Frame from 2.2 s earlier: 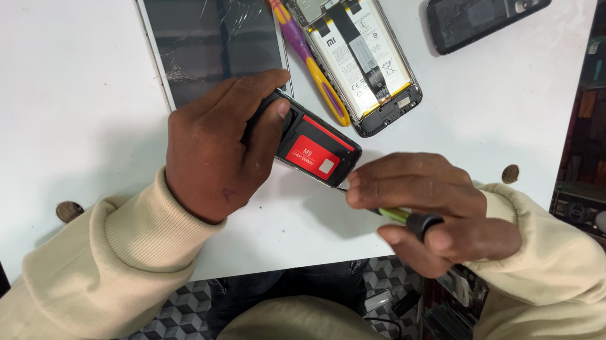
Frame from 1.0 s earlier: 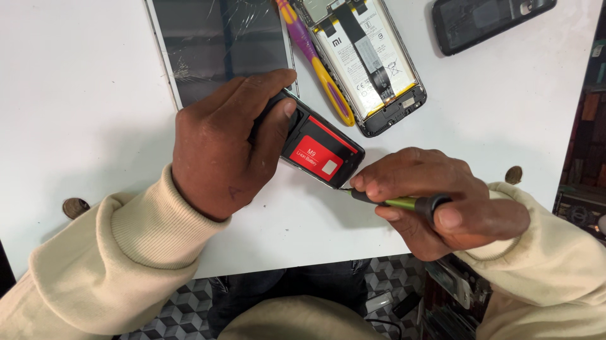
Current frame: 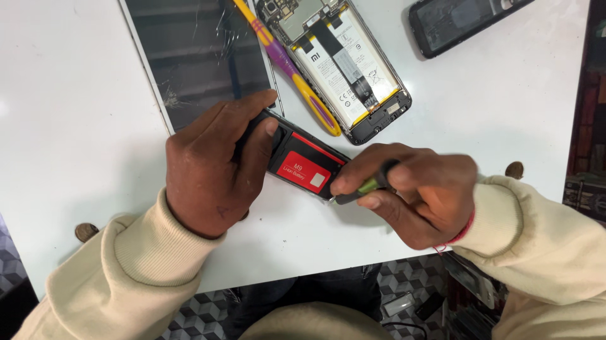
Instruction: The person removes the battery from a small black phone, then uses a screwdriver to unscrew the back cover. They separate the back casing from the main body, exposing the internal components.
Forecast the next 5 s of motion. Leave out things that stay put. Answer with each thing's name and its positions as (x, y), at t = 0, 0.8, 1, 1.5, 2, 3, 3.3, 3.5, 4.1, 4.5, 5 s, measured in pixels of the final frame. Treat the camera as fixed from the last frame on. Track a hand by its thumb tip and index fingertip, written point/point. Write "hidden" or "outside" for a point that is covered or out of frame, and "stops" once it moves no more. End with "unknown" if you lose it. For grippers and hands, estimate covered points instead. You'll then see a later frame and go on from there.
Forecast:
green and black screwdriver: (366, 187) (382, 223) (377, 225) (378, 249) (374, 205) (387, 192) (387, 193) (386, 193) (383, 214) (380, 174) (387, 178)
left hand: (268, 121)/(268, 93) (267, 121)/(267, 93) (267, 121)/(267, 94) (265, 120)/(265, 93) (263, 120)/(264, 93) (266, 124)/(263, 104) (267, 126)/(266, 106) (269, 125)/(265, 105) (268, 124)/(265, 102) (269, 121)/(265, 108) (268, 127)/(265, 107)
right hand: (370, 198)/(390, 164) (375, 230)/(403, 229) (405, 256)/(410, 240) (394, 299)/(406, 280) (367, 209)/(406, 201) (386, 197)/(413, 171) (384, 199)/(420, 173) (384, 203)/(414, 179) (358, 209)/(415, 216) (381, 182)/(412, 144) (383, 183)/(413, 151)

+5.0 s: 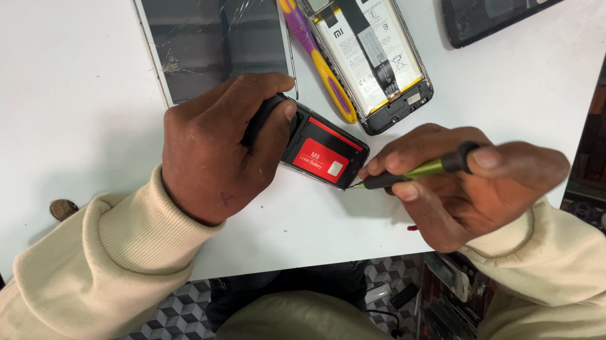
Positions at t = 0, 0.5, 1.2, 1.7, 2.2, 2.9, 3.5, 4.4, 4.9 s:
small black phone body with red battery: (310, 142) (312, 141) (310, 140) (307, 141) (310, 142) (314, 159) (321, 166) (278, 139) (300, 155)
green and black screwdriver: (417, 171) (416, 181) (413, 230) (415, 223) (403, 217) (423, 210) (429, 105) (365, 115) (364, 134)
silver-edged phone front casing: hidden hidden hidden hidden hidden hidden hidden (295, 111) (312, 151)
left hand: (285, 104)/(283, 81) (288, 101)/(285, 80) (285, 104)/(284, 78) (285, 106)/(281, 78) (283, 105)/(279, 81) (279, 133)/(282, 131) (337, 197)/(356, 141) (320, 140)/(270, 107) (316, 143)/(289, 137)
right hand: (406, 175)/(459, 142) (405, 190)/(463, 157) (374, 219)/(449, 246) (383, 217)/(456, 239) (381, 209)/(443, 226) (391, 207)/(451, 208) (421, 131)/(503, 65) (356, 122)/(358, 104) (347, 152)/(369, 122)

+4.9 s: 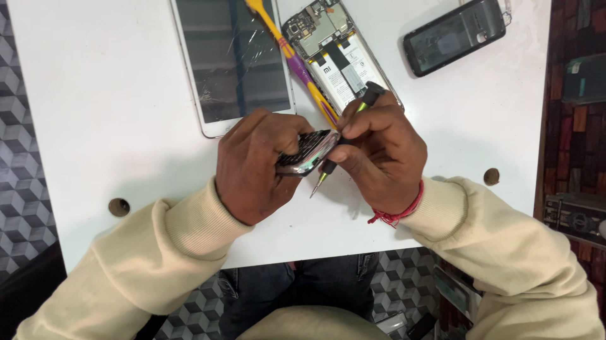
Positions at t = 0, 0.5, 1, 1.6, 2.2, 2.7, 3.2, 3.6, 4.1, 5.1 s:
small black phone body with red battery: (297, 157) (299, 158) (278, 146) (305, 173) (300, 170) (295, 173) (298, 180) (307, 184) (300, 169) (301, 174)
green and black screwdriver: (345, 140) (348, 130) (395, 89) (443, 53) (365, 153) (358, 157) (335, 151) (336, 155) (338, 169) (353, 152)
left hand: (311, 151)/(289, 141) (306, 152)/(288, 142) (315, 154)/(274, 117) (323, 189)/(320, 133) (300, 196)/(328, 148) (321, 202)/(324, 141) (326, 207)/(324, 138) (316, 194)/(329, 141) (323, 196)/(326, 125) (333, 212)/(318, 125)
right hand: (333, 154)/(348, 131) (329, 158)/(346, 137) (404, 106)/(403, 100) (426, 54)/(435, 51) (376, 156)/(361, 155) (343, 175)/(342, 159) (354, 174)/(354, 153) (356, 177)/(347, 152) (354, 171)/(346, 145) (339, 199)/(325, 135)

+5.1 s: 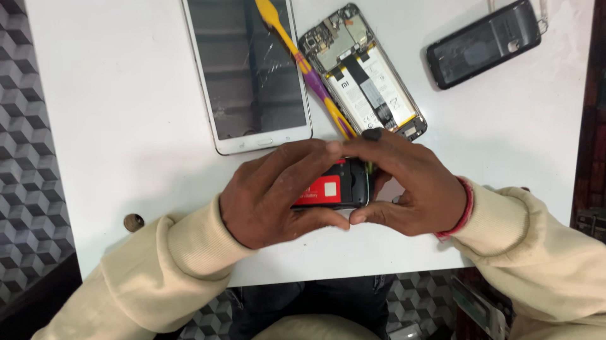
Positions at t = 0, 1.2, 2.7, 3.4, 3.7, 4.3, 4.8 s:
small black phone body with red battery: (315, 188) (339, 181) (332, 206) (329, 201) (333, 200) (331, 192) (328, 172)
green and black screwdriver: (370, 165) (372, 162) (412, 217) (409, 197) (414, 197) (413, 190) (420, 185)
silver-edged phone front casing: hidden (334, 186) hidden hidden hidden (341, 219) (339, 204)
left hand: (349, 228)/(334, 140) (333, 224)/(334, 150) (339, 245)/(359, 175) (339, 227)/(355, 181) (340, 232)/(354, 169) (332, 218)/(352, 171) (313, 177)/(346, 146)
right hand: (355, 214)/(342, 147) (342, 191)/(353, 143) (361, 216)/(388, 227) (351, 190)/(385, 210) (353, 194)/(392, 212) (360, 194)/(391, 206) (356, 195)/(389, 201)

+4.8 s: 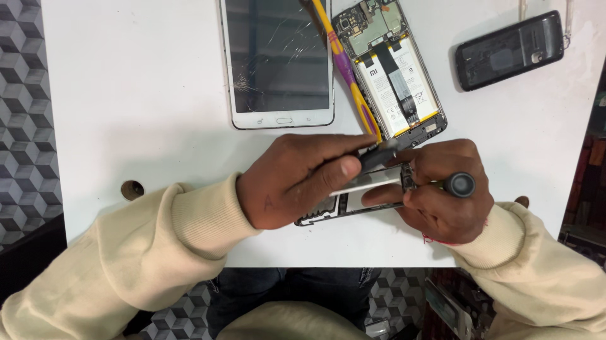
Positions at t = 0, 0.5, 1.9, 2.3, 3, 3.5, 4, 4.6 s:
small black phone body with red battery: (360, 161) (340, 169) (319, 129) (323, 130) (319, 134) (313, 129) (314, 127) (310, 138)
green and black screwdriver: (441, 184) (438, 165) (368, 190) (403, 165) (366, 214) (366, 225) (348, 215) (343, 210)
silver-edged phone front casing: (356, 196) (370, 181) (336, 190) (356, 207) (344, 199) (341, 200) (340, 197) (330, 215)
rubber phone keypad: (319, 206) hidden (316, 175) (319, 178) (333, 209) (330, 210) (319, 205) (309, 220)
left hand: (350, 164)/(376, 139) (359, 187)/(369, 155) (309, 118)/(320, 80) (313, 118)/(327, 77) (313, 123)/(322, 79) (313, 135)/(316, 74) (310, 121)/(307, 75) (297, 124)/(305, 93)
right hand: (372, 189)/(411, 198) (369, 183)/(405, 179) (348, 218)/(353, 195) (351, 207)/(365, 170) (352, 210)/(354, 208) (349, 207)/(364, 215) (345, 210)/(356, 210) (334, 223)/(337, 212)

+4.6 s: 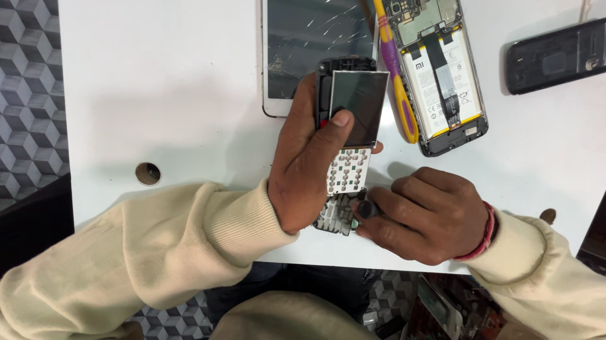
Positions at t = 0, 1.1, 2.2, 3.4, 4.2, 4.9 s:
small black phone body with red battery: (352, 128) (362, 128) (365, 131) (348, 77) (300, 35) (260, 52)
green and black screwdriver: (372, 209) (364, 201) (361, 240) (395, 194) (428, 176) (422, 160)
silver-edged phone front casing: (358, 212) (362, 213) (369, 212) (399, 187) stops
rubber phone keypad: (335, 214) (338, 216) (347, 210) (377, 181) stops
left hand: (343, 112)/(352, 77) (353, 113)/(356, 71) (360, 117)/(363, 79) (338, 95)/(352, 45) (273, 58)/(291, 33) (361, 212)/(377, 156)
right hand: (361, 221)/(367, 210) (346, 234)/(350, 205) (354, 220)/(362, 218) (365, 208)/(394, 204) (411, 181)/(409, 184) (386, 192)/(402, 160)

